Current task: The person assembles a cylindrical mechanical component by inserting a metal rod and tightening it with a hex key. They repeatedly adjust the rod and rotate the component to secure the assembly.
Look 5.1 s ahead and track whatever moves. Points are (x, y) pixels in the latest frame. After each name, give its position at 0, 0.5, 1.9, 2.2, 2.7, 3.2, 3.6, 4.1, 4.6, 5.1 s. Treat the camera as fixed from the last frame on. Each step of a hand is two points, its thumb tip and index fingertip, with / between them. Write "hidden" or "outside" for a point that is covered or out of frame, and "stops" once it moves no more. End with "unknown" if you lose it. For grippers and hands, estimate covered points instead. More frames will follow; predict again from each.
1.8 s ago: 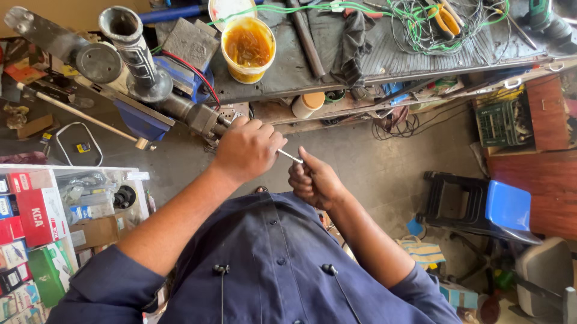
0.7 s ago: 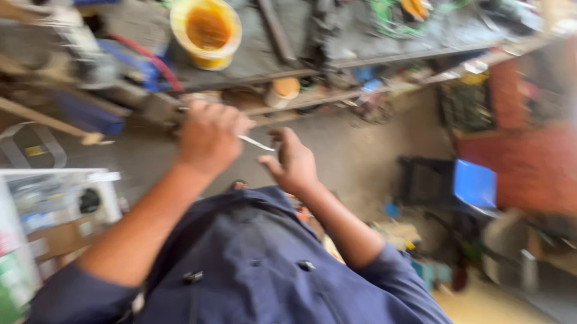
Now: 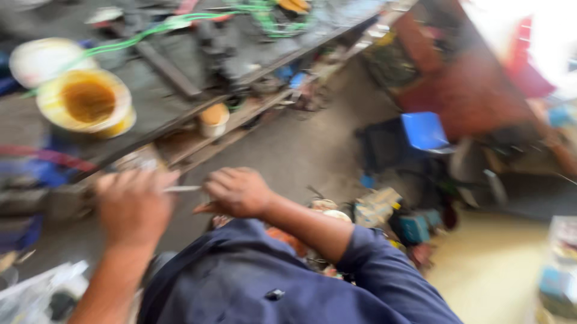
silver L-shaped hex key: (173, 189) (190, 188) (226, 183) (194, 197) (169, 202) (158, 184) (151, 177) (149, 187) (153, 198) (156, 217)
left hand: (170, 177)/(165, 185) (190, 181)/(182, 185) (227, 189)/(227, 187) (189, 222)/(188, 200) (149, 213)/(149, 206) (144, 207)/(148, 203) (138, 205)/(141, 202) (136, 207)/(138, 205) (138, 212)/(143, 209) (140, 218)/(145, 217)
right hand: (197, 212)/(210, 189) (214, 165)/(213, 185) (255, 172)/(242, 161) (204, 195)/(197, 194) (167, 207)/(158, 204) (160, 195)/(149, 185) (154, 183)/(138, 174) (152, 192)/(140, 182) (151, 194)/(142, 186) (148, 202)/(148, 201)

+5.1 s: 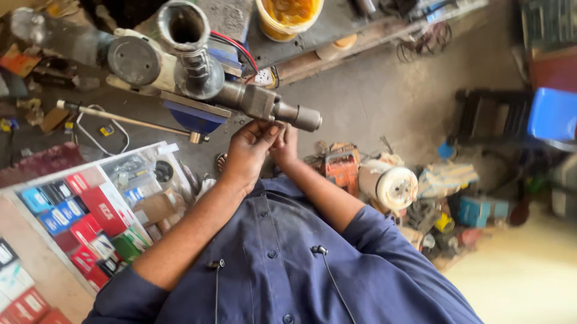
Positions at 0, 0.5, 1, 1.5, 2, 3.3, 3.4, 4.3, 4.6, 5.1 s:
silver L-shaped hex key: (281, 131) (285, 160) (285, 164) (285, 147) (293, 96) (284, 93) (284, 93) (284, 163) (281, 162) (279, 144)
left hand: (275, 129)/(278, 129) (280, 121)/(279, 125) (280, 125)/(282, 127) (286, 128)/(290, 125) (279, 123)/(282, 120) (273, 124)/(275, 121) (273, 124)/(275, 121) (281, 125)/(290, 126) (285, 127)/(292, 131) (277, 134)/(286, 133)
right hand: (274, 114)/(270, 113) (288, 154)/(278, 167) (292, 166)/(280, 174) (279, 155)/(277, 154) (291, 98)/(293, 81) (279, 97)/(281, 75) (282, 97)/(282, 76) (289, 160)/(276, 178) (286, 163)/(271, 178) (278, 156)/(277, 153)

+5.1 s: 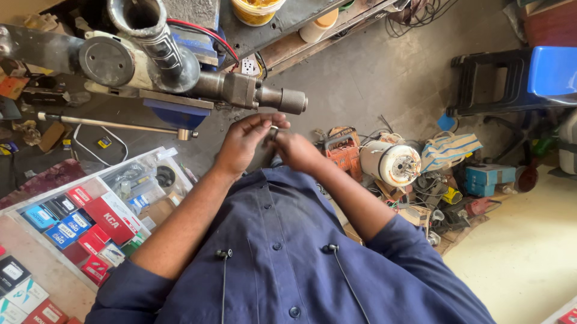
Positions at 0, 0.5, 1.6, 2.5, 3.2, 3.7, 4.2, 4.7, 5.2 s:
silver L-shaped hex key: (272, 133) (279, 81) (268, 85) (276, 150) (276, 99) (267, 87) (277, 81) (272, 90) (273, 114)
left hand: (267, 123)/(276, 121) (272, 115)/(277, 116) (264, 112)/(267, 110) (273, 113)/(276, 116) (267, 113)/(269, 107) stops
right hand: (274, 146)/(272, 143) (281, 70)/(278, 66) (262, 82)/(261, 71) (275, 157)/(266, 170) (275, 98)/(268, 86) (269, 93)/(267, 81) (275, 71)/(272, 62) (272, 92)/(270, 78) (270, 112)/(264, 106)

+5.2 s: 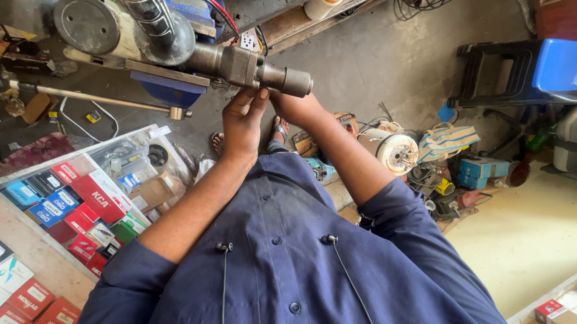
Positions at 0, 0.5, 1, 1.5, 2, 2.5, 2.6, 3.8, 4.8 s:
silver L-shaped hex key: (273, 95) (272, 96) (269, 99) (270, 119) (271, 129) (265, 135) (267, 135) (273, 103) (280, 89)
left hand: (265, 95)/(268, 90) (275, 94)/(276, 94) (270, 100)/(272, 109) (267, 105)/(282, 108) (271, 100)/(285, 110) (270, 104)/(285, 112) (271, 104)/(285, 112) (274, 101)/(278, 103) (270, 94)/(267, 88)
right hand: (269, 93)/(263, 87) (266, 106)/(258, 96) (263, 106)/(259, 99) (269, 121)/(273, 140) (276, 141)/(263, 145) (268, 153)/(255, 169) (269, 157)/(258, 174) (281, 120)/(267, 107) (267, 89)/(251, 79)

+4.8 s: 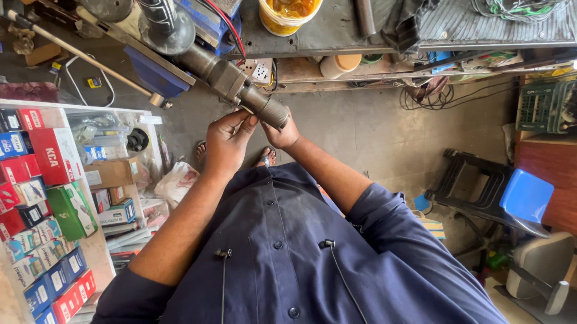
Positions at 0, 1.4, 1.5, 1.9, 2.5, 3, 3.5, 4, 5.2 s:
silver L-shaped hex key: (269, 119) (275, 95) (276, 94) (272, 95) (262, 109) (254, 122) (255, 118) (256, 115) (245, 133)
left hand: (257, 119)/(257, 114) (247, 120)/(250, 115) (248, 119)/(251, 114) (249, 120)/(252, 115) (258, 134)/(248, 92) (237, 115)/(255, 106) (241, 98)/(262, 98) (253, 95)/(266, 110) (243, 117)/(263, 140)
right hand: (258, 115)/(247, 101) (269, 96)/(281, 86) (270, 96)/(283, 86) (265, 92)/(275, 85) (242, 83)/(256, 87) (258, 112)/(244, 121) (258, 110)/(247, 117) (259, 103)/(240, 100) (275, 137)/(250, 127)

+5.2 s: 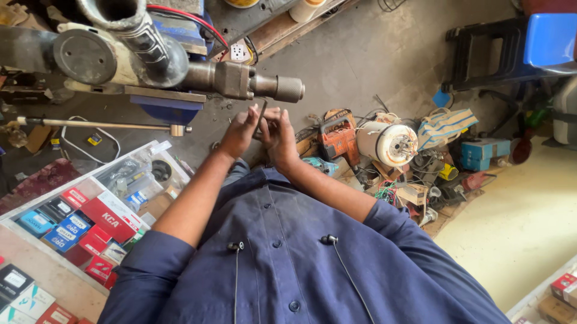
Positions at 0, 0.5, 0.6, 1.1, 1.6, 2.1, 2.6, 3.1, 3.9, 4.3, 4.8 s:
silver L-shaped hex key: (260, 119) (261, 113) (261, 114) (260, 112) (258, 117) (260, 119) (257, 118) (282, 120) (328, 48) (272, 33) (254, 26)
left hand: (254, 106)/(279, 118) (261, 113)/(271, 126) (261, 111)/(272, 122) (258, 114)/(268, 120) (256, 123)/(263, 133) (255, 131)/(264, 149) (255, 129)/(258, 152) (267, 139)/(263, 138) (232, 111)/(224, 102) (276, 95)/(222, 45) (258, 77)/(248, 23)
right hand: (288, 109)/(260, 112) (275, 92)/(230, 104) (270, 100)/(229, 117) (263, 106)/(240, 128) (262, 109)/(249, 129) (264, 119)/(259, 131) (258, 118)/(250, 115) (288, 113)/(278, 111) (325, 66)/(306, 60) (293, 54)/(297, 48) (293, 57)/(286, 47)

